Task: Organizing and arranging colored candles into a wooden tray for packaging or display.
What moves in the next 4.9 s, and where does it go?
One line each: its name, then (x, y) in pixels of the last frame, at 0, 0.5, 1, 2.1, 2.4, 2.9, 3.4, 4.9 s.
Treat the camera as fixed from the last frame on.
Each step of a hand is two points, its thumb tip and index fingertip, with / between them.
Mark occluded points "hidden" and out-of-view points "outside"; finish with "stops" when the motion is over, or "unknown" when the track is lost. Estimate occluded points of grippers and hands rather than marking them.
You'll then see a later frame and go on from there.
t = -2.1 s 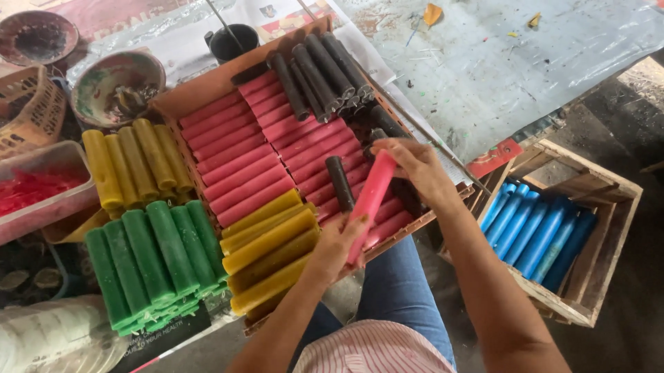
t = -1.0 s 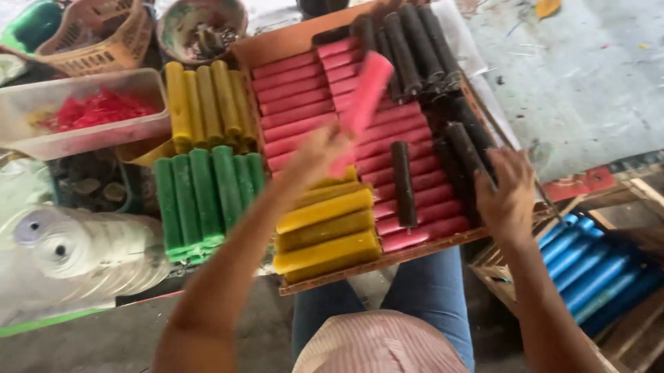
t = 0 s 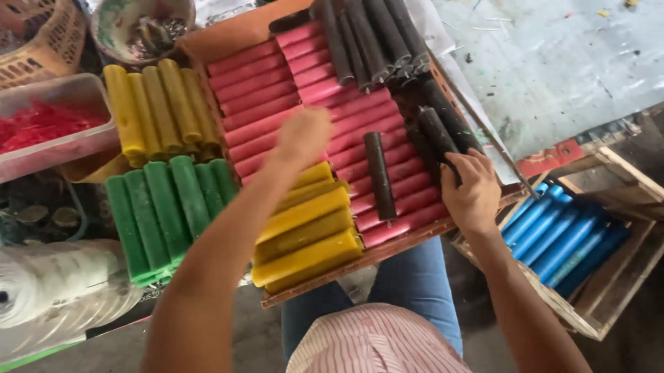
pink candle: (405, 225) (405, 225) (405, 225) (411, 224) (410, 223) (408, 222) (418, 167) (440, 173)
black candle: (380, 176) (386, 173) (398, 45) (361, 51) stops
left hand: (326, 130)/(322, 118) (385, 147)/(368, 138) (389, 38)/(355, 34) (426, 208)/(423, 216) (440, 210)/(433, 212) (443, 215)/(445, 196) (395, 130)/(392, 114) (442, 201)/(428, 151)
right hand: (445, 167)/(447, 156) (446, 168)/(449, 156) (410, 82)/(414, 62) (466, 155)/(464, 141) (470, 153)/(467, 142) (475, 152)/(474, 141) (390, 162)/(402, 121) (403, 190)/(409, 172)

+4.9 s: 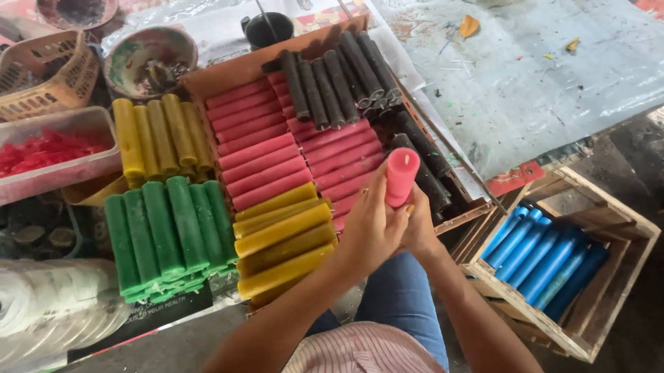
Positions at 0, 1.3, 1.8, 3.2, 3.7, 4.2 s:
pink candle: (400, 178) (249, 133) (255, 133) stops
pink candle: (369, 217) (369, 217) (369, 217) (377, 200) (326, 186) (333, 191)
left hand: (409, 207)/(393, 163) (244, 148)/(252, 130) (247, 142)/(250, 135) (376, 205)/(362, 204) (300, 200)/(312, 209) (321, 211)/(330, 183)
right hand: (379, 203)/(384, 187) (401, 194)/(403, 183) (402, 198)/(402, 189) (419, 190)/(415, 175) (371, 164)/(367, 136) (357, 208)/(360, 163)

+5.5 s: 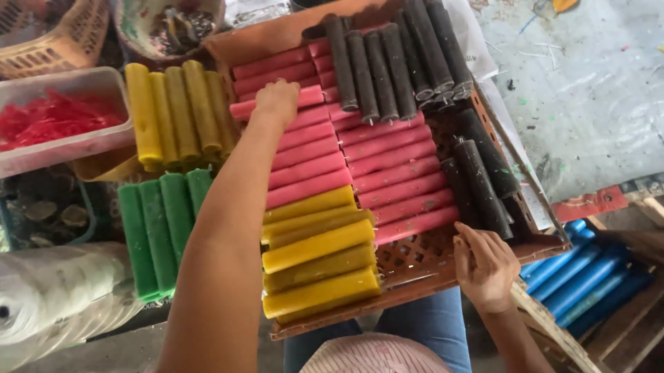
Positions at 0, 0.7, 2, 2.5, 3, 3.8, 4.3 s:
pink candle: (277, 103) (288, 116) stops
pink candle: (416, 225) (416, 225) (416, 206) (476, 218) (447, 254) (462, 256) (453, 319)
left hand: (286, 102)/(294, 94) (363, 158)/(364, 147) (369, 191)/(350, 168) (439, 200)/(440, 222) (420, 223)/(436, 239) (411, 220)/(423, 233) (448, 238)/(460, 265)
right hand: (462, 236)/(457, 226) (471, 238)/(468, 222) (448, 197)/(459, 171) (500, 162)/(521, 141) (507, 203)/(490, 171) (413, 335)/(396, 281) (491, 200)/(482, 189)

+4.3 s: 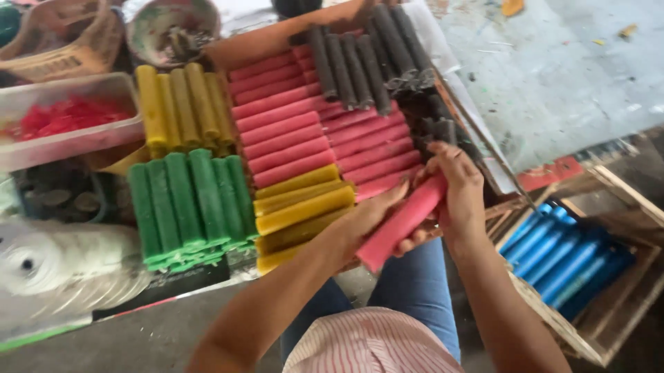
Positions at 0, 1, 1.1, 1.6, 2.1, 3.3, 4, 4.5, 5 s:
pink candle: (403, 222) (252, 76) (259, 77) (278, 85) stops
black candle: (448, 162) (448, 162) (448, 162) (448, 162) (447, 155) (393, 183) (402, 208) stops
black candle: (425, 161) (425, 161) (425, 161) (425, 161) (433, 166) (404, 227) stops
black candle: (451, 127) (451, 127) (451, 127) (451, 127) (451, 127) (451, 127) (451, 127) (455, 129) (425, 217)
left hand: (409, 185)/(424, 213) (245, 91)/(253, 87) (250, 90)/(259, 88) (314, 88)/(320, 75) (432, 145)/(427, 134) (375, 184)/(361, 167) (327, 197)/(327, 183) (326, 199)/(326, 188) (402, 219)/(406, 213)
right hand: (442, 151)/(435, 144) (443, 188)/(447, 172) (444, 187)/(443, 174) (458, 185)/(456, 169) (441, 171)/(462, 149) (397, 202)/(388, 175) (399, 190)/(398, 187) (465, 146)/(471, 140) (430, 217)/(420, 208)

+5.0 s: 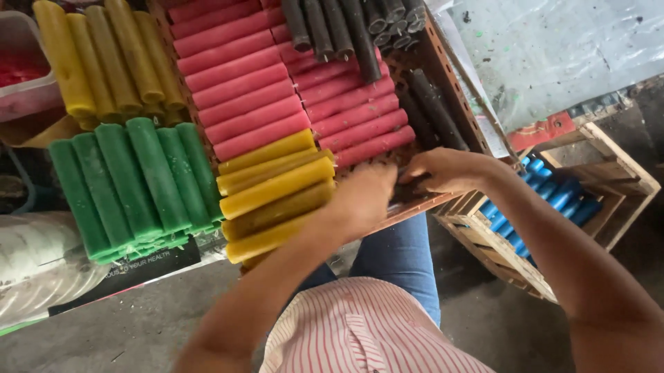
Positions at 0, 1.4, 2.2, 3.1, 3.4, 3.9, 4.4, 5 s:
pink candle: (375, 147) (426, 120) (389, 135) (400, 159) (523, 85) (460, 90) (423, 128) (461, 139)
left hand: (384, 192)/(389, 184) (388, 166)/(386, 136) (370, 182)/(366, 181) (445, 113)/(442, 97) (392, 170)/(390, 161) (445, 155)/(438, 127) (400, 140)/(417, 153) (445, 132)/(454, 183)
right hand: (415, 187)/(403, 176) (444, 129)/(444, 106) (459, 76)/(464, 62) (454, 57)/(447, 65) (586, 43)/(577, 48) (543, 51)/(557, 14) (487, 117)/(495, 83) (508, 71)/(491, 62)

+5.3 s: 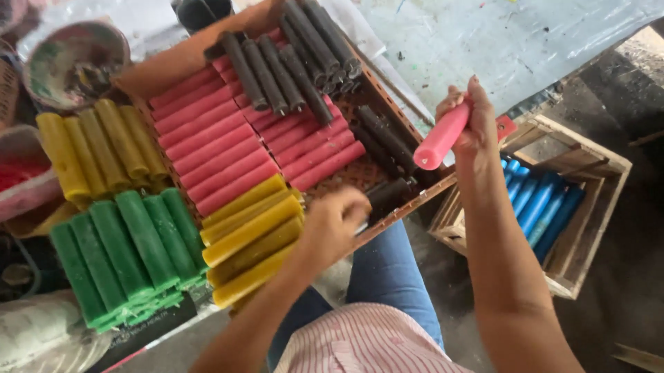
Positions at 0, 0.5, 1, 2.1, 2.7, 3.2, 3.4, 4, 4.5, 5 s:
pink candle: (444, 135) (391, 141) (179, 87) (189, 96) stops
pink candle: (328, 166) (328, 166) (328, 166) (328, 166) (328, 166) (359, 133) (357, 167) (350, 176) (370, 151) (380, 142)
left hand: (372, 212)/(378, 205) (380, 180)/(366, 140) (169, 96)/(176, 87) (220, 115)/(222, 91) (286, 172)/(288, 146) (354, 186)/(343, 158) (353, 210)/(352, 190) (332, 175)/(357, 205) (365, 165)/(356, 147) (383, 185)/(361, 132)
right hand: (470, 81)/(448, 88) (409, 93)/(414, 89) (381, 176)/(384, 154) (379, 135)/(377, 125) (359, 161)/(360, 150) (318, 190)/(304, 173) (374, 126)/(365, 115) (382, 110)/(385, 92) (370, 108)/(369, 116) (411, 79)/(400, 92)

